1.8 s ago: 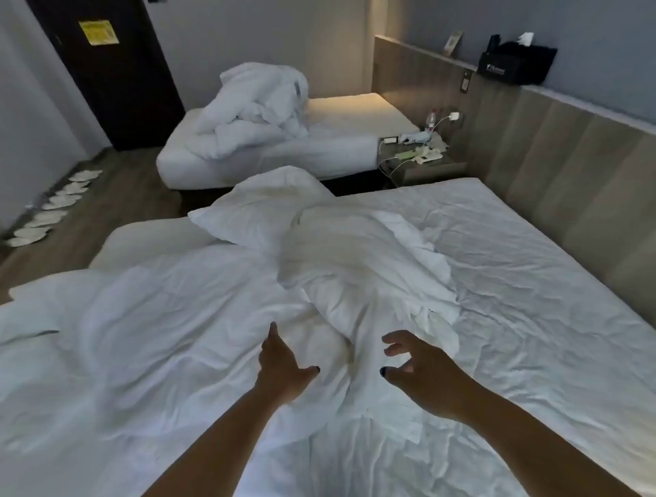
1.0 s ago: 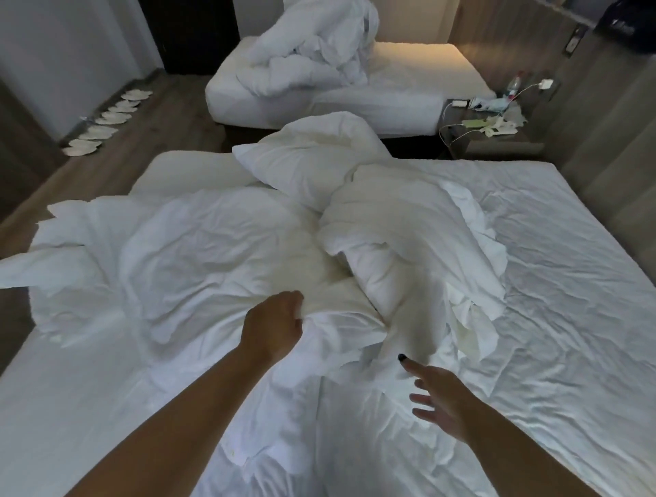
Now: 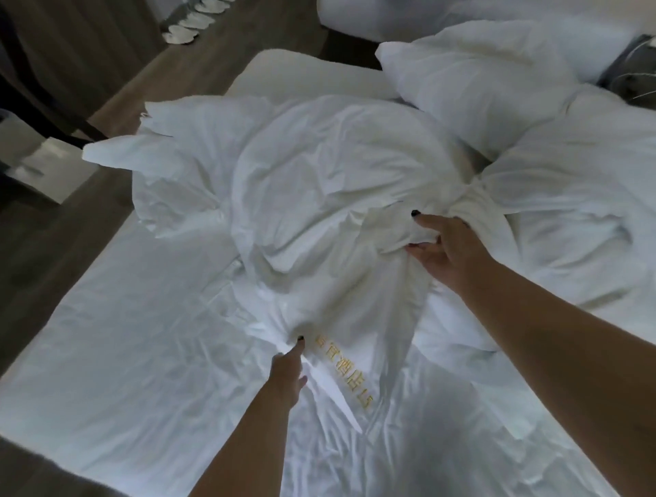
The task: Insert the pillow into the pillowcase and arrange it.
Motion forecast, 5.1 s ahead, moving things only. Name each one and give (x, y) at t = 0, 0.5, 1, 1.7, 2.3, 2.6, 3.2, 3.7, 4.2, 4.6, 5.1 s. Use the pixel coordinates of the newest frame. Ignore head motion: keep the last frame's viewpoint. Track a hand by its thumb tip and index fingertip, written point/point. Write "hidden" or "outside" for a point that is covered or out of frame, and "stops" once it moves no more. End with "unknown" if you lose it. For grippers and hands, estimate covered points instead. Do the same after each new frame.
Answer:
white pillow with gold lettering: (343, 246) (345, 244) (377, 235) outside outside outside hidden outside outside outside outside
left hand: (305, 336)/(297, 353) (289, 303)/(305, 316) (294, 283)/(330, 309) unknown
right hand: (407, 217)/(412, 212) (413, 246)/(435, 238) (339, 446)/(344, 364) unknown

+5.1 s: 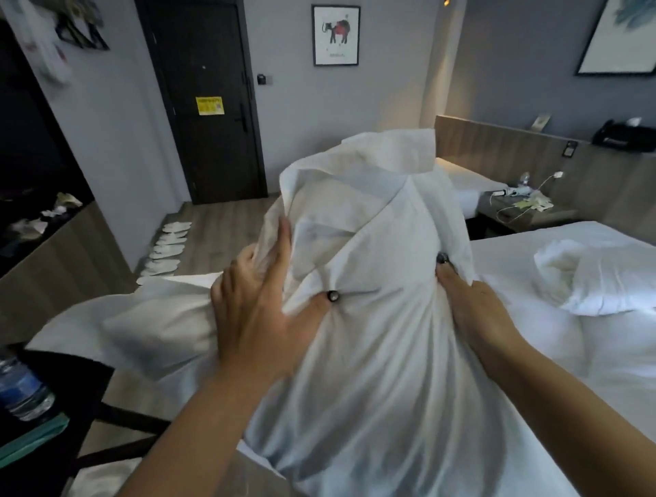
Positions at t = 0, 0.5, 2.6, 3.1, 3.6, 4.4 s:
white pillow with gold lettering: (374, 348) (332, 224) (413, 151) (447, 151) (466, 114) (458, 151)
left hand: (331, 286)/(273, 212) (293, 167)/(294, 152) (402, 131)/(408, 126) (444, 126)/(446, 121) (459, 90)/(451, 83) (438, 149)/(433, 146)
right hand: (441, 257)/(435, 283) (370, 179)/(365, 194) unknown

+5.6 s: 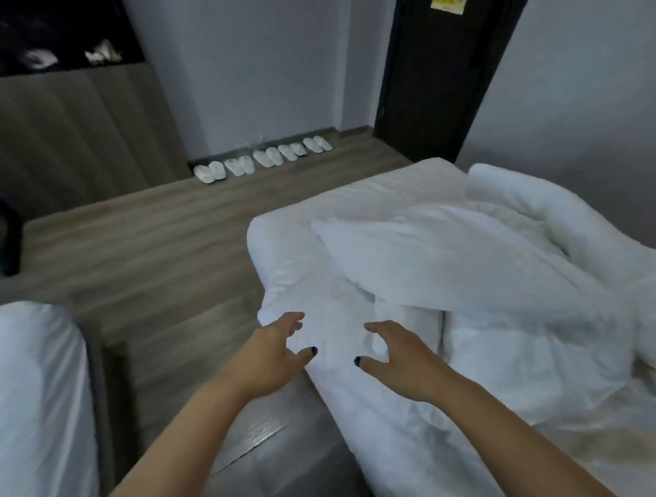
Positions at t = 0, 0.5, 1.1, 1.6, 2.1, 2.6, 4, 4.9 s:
left hand: (315, 348)/(306, 311) (20, 344)/(6, 328) outside outside outside outside outside outside
right hand: (354, 353)/(363, 317) (79, 299)/(85, 280) outside outside outside outside outside outside

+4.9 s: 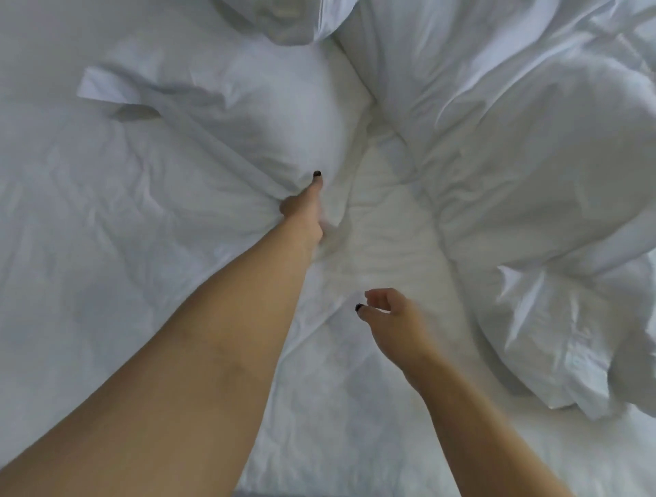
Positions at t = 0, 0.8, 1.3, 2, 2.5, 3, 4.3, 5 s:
plain white pillow: (251, 108) (224, 142) (6, 110) (340, 385) hidden hidden hidden hidden
left hand: (327, 171)/(310, 195) (257, 222)/(281, 226) unknown
right hand: (360, 303)/(365, 291) (375, 172)/(314, 221) unknown

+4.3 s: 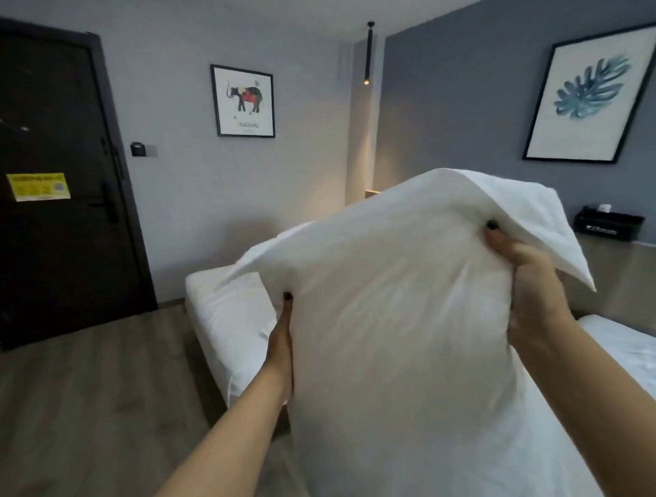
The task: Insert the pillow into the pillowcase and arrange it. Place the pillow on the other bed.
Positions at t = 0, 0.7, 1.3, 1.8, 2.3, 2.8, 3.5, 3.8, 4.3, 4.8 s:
plain white pillow: (410, 348) (365, 327) (398, 292) (398, 217) (381, 178) (363, 272) stops
left hand: (296, 291)/(323, 307) (287, 232)/(283, 245) (352, 215)/(353, 228) (360, 173)/(360, 171) (350, 156)/(351, 155) (364, 222)/(352, 217) (365, 245)/(354, 236) (365, 240)/(361, 235) (406, 252)/(410, 250) (434, 296)/(449, 288)
right hand: (483, 230)/(474, 228) (352, 237)/(370, 237) (400, 219)/(415, 218) (410, 161)/(415, 157) (404, 144)/(408, 140) (374, 233)/(375, 230) (376, 245)/(375, 241) (384, 241)/(387, 237) (428, 262)/(436, 258) (456, 312)/(476, 313)

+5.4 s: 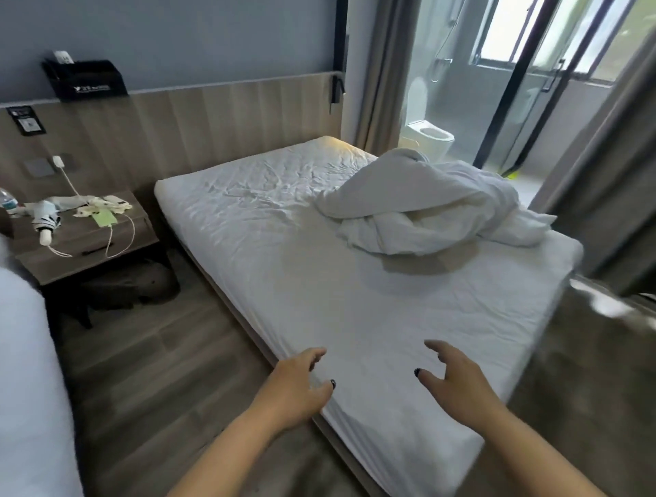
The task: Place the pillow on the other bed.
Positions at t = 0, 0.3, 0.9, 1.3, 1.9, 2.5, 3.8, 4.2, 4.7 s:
white pillow in loose, rumpled pillowcase: (497, 205) (497, 205) (497, 205) (497, 205) (497, 205) (487, 187) (537, 176) (545, 183) (552, 185)
left hand: (334, 379)/(326, 342) (450, 382)/(439, 353) (643, 321)/(617, 294) (597, 249)/(561, 227) (591, 207)/(554, 193) (503, 186)/(487, 203) (546, 160)/(531, 170) (550, 175)/(544, 178) (583, 172)/(577, 174)
right hand: (418, 370)/(426, 339) (540, 375)/(553, 330) outside outside (654, 207)/(644, 197) (584, 192)/(575, 187) (569, 169)/(562, 169) (595, 183)/(578, 184) (555, 165)/(545, 187)

